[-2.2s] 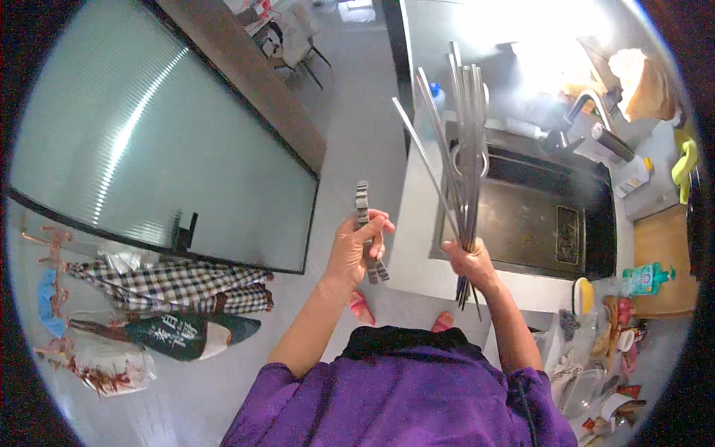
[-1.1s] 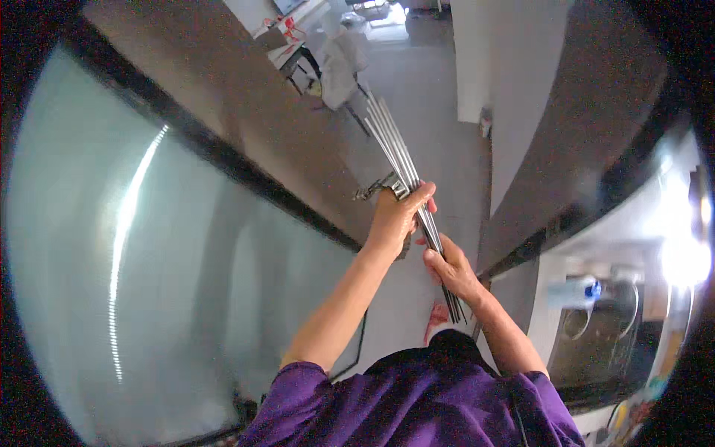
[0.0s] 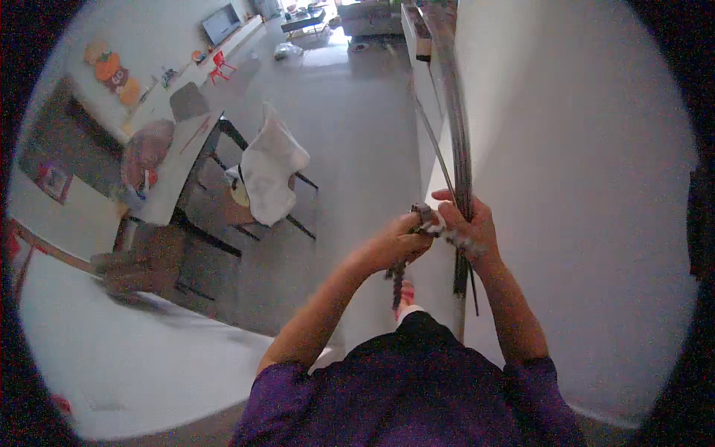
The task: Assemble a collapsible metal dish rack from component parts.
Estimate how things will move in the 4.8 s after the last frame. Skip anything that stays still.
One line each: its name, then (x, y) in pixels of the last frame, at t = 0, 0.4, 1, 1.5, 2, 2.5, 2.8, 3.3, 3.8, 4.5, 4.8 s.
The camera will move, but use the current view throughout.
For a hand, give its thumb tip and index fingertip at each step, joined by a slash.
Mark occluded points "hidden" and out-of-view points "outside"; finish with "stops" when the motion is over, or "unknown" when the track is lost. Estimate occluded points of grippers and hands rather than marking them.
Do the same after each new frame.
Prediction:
bundle of metal rods: (461, 168) (394, 41) outside (345, 6) (346, 5) (334, 4) outside (318, 3) (310, 12) outside outside
gray slotted connector strip: (441, 230) (376, 74) (349, 27) (336, 27) (309, 14) (307, 9) (299, 3) (297, 6) (292, 17) outside outside
gray slotted connector strip: (411, 231) (361, 94) (340, 33) (331, 24) (304, 12) (302, 7) (295, 2) (295, 4) (289, 14) outside outside
left hand: (430, 237)/(434, 231) (371, 92)/(374, 90) (340, 25)/(347, 30) (338, 21)/(339, 24) (304, 7)/(306, 9) (302, 3)/(305, 4) outside (299, 1)/(299, 2) (293, 12)/(293, 13) outside outside
right hand: (444, 202)/(437, 195) (383, 60)/(380, 66) (366, 13)/(369, 17) (346, 10)/(348, 15) (347, 9)/(351, 12) (338, 8)/(342, 8) (329, 1)/(333, 1) (325, 4)/(329, 4) (315, 14)/(317, 14) outside outside

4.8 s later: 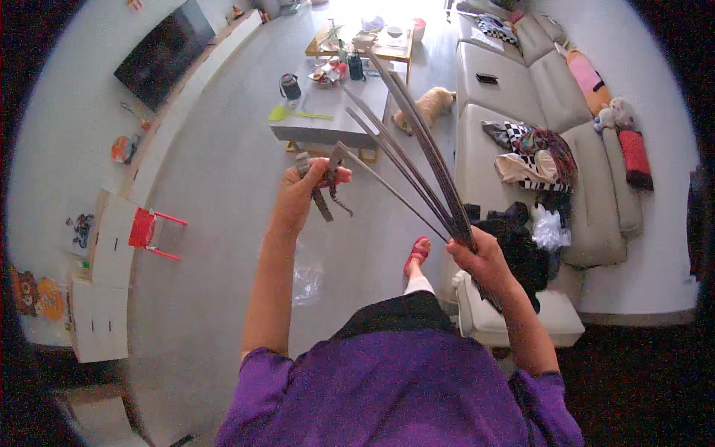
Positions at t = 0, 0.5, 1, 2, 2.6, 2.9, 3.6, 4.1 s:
bundle of metal rods: (438, 190) (437, 65) (390, 75) (359, 112) (367, 92) (392, 96) (392, 118) (371, 115)
gray slotted connector strip: (332, 182) (350, 126) (355, 138) (343, 156) (342, 143) (352, 134) (343, 143) (343, 143)
gray slotted connector strip: (312, 184) (360, 102) (344, 129) (351, 154) (364, 143) (389, 134) (381, 142) (356, 139)
left hand: (320, 159)/(338, 164) (360, 88)/(371, 93) (350, 123)/(352, 128) (356, 150)/(353, 154) (365, 136)/(362, 138) (387, 126)/(386, 126) (377, 131)/(378, 133) (357, 130)/(356, 134)
right hand: (450, 249)/(453, 249) (467, 94)/(474, 99) (414, 81)/(420, 81) (366, 111)/(366, 109) (373, 95)/(371, 94) (396, 100)/(398, 103) (402, 121)/(401, 121) (384, 117)/(385, 118)

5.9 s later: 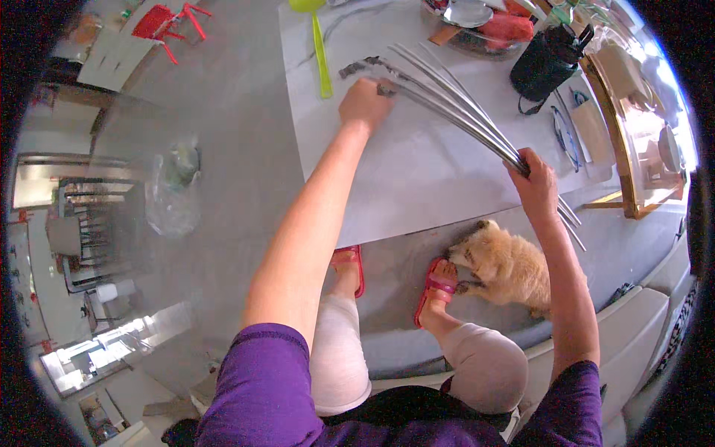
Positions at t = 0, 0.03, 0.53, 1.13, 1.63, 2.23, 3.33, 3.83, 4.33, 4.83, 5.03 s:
bundle of metal rods: (486, 129) (486, 128) (498, 105) (482, 140) (481, 137) (478, 137) (475, 123) (495, 96) (467, 116) (459, 125) (465, 135)
gray slotted connector strip: (390, 89) (388, 89) (391, 82) (388, 84) (386, 84) (385, 85) (379, 83) (374, 85) (309, 144) stops
gray slotted connector strip: (381, 78) (381, 80) (381, 77) (378, 77) (376, 78) (376, 77) (375, 77) (369, 73) (349, 59) (319, 70) (329, 91)
left hand: (386, 98)/(386, 87) (388, 98)/(387, 87) (386, 99)/(376, 86) (388, 100)/(377, 90) (385, 97)/(371, 91) (381, 99)/(374, 89) (379, 95)/(371, 88) (379, 92)/(373, 85) (383, 63)/(376, 65) (330, 78)/(322, 86) (336, 98)/(329, 102)
right hand: (508, 163)/(517, 160) (507, 162)/(516, 160) (519, 153)/(528, 157) (494, 182)/(501, 188) (493, 179)/(499, 183) (493, 178)/(500, 180) (486, 163)/(493, 169) (510, 148)/(512, 153) (488, 167)/(493, 172) (480, 175)/(486, 178) (482, 175)/(485, 173)

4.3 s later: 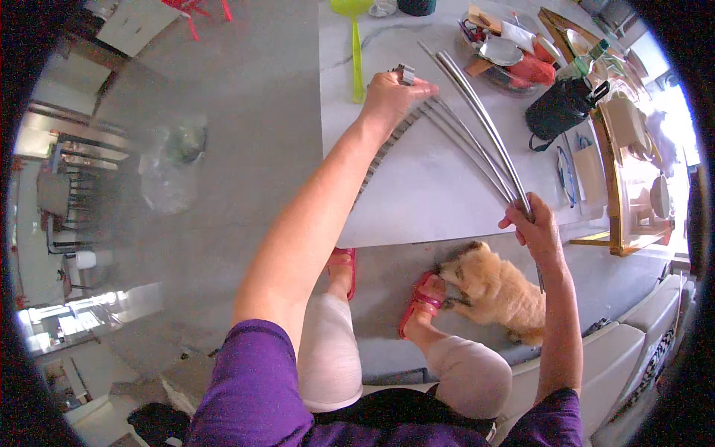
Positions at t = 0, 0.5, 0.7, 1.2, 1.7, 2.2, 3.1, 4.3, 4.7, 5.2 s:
bundle of metal rods: (500, 156) (490, 162) (493, 172) (471, 165) (473, 168) (471, 156) (490, 180) (481, 174) (483, 170) (479, 163)
gray slotted connector strip: (382, 151) (382, 151) (382, 151) (383, 162) (382, 160) (376, 161) (375, 163) (372, 162) (371, 161) (365, 161)
gray slotted connector strip: (403, 76) (365, 79) (370, 102) (401, 110) (398, 109) (396, 108) (392, 110) stops
left hand: (436, 89)/(427, 88) (375, 89)/(364, 95) (376, 111)/(367, 113) (405, 123)/(397, 110) (403, 126)/(393, 110) (401, 120)/(390, 108) (393, 129)/(388, 120) stops
right hand: (510, 207)/(514, 212) (502, 213)/(505, 216) (502, 212)/(503, 211) (490, 209)/(493, 211) (491, 208)/(497, 209) (487, 195)/(493, 196) (490, 219)/(495, 220) (487, 207)/(498, 204) (484, 201)/(487, 206) (498, 208)/(503, 200)

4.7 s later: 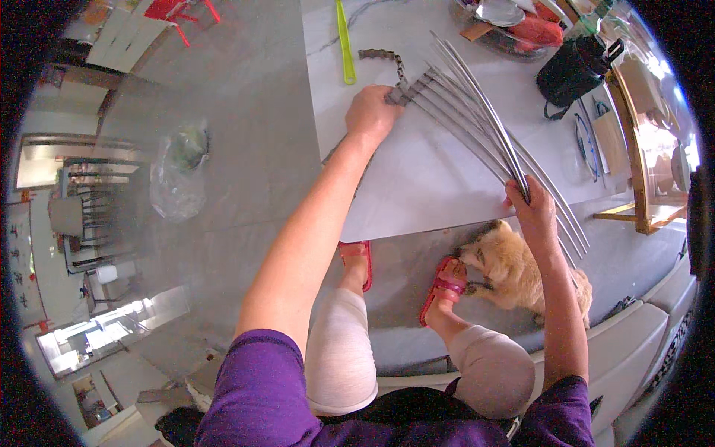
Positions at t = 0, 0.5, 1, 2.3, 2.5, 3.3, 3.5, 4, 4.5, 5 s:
bundle of metal rods: (506, 151) (501, 144) (507, 164) (505, 156) (503, 156) (502, 153) (500, 151) (502, 150) (497, 158) (502, 170)
gray slotted connector strip: (372, 156) (369, 155) (372, 156) (373, 152) (374, 152) (372, 152) (372, 152) (370, 148) (388, 114) (392, 110)
gray slotted connector strip: (398, 91) (396, 89) (392, 91) (391, 90) (391, 90) (390, 90) (390, 90) (385, 87) (373, 104) (376, 102)
left hand: (398, 109)/(395, 97) (400, 107)/(392, 96) (400, 111)/(392, 98) (396, 110)/(393, 101) (395, 109)/(392, 99) (395, 107)/(392, 100) (395, 107)/(392, 100) (392, 104)/(389, 98) (388, 122)/(373, 116) (394, 119)/(380, 110)
right hand: (509, 187)/(512, 191) (525, 195)/(530, 186) (514, 205)/(523, 203) (512, 196)/(520, 198) (511, 197)/(519, 197) (511, 194)/(519, 194) (512, 191)/(521, 189) (508, 186)/(515, 181) (509, 199)/(513, 192) (499, 203)/(506, 201)

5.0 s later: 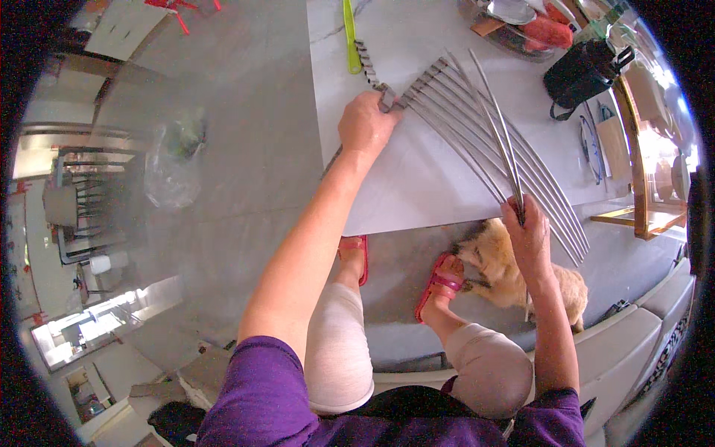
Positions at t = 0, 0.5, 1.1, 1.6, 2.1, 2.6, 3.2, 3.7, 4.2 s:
bundle of metal rods: (511, 173) (510, 169) (510, 167) (497, 155) (485, 137) (509, 111) (503, 141) (502, 136) (500, 133)
gray slotted connector strip: (400, 105) (400, 106) (397, 108) (390, 112) (383, 102) (382, 89) (375, 94) stops
gray slotted connector strip: (383, 95) (385, 96) (385, 96) (379, 95) (368, 97) (368, 82) stops
left hand: (401, 114)/(387, 104) (399, 113)/(387, 103) (399, 113)/(384, 101) (396, 112)/(382, 100) (381, 113)/(371, 107) (382, 99)/(370, 89) (373, 100)/(368, 91) stops
right hand: (506, 207)/(513, 205) (506, 203)/(514, 207) (508, 199)/(514, 205) (509, 191)/(517, 193) (506, 169)/(509, 158) (524, 139)/(528, 131) (503, 169)/(513, 171) (502, 159)/(513, 160) (501, 158)/(511, 159)

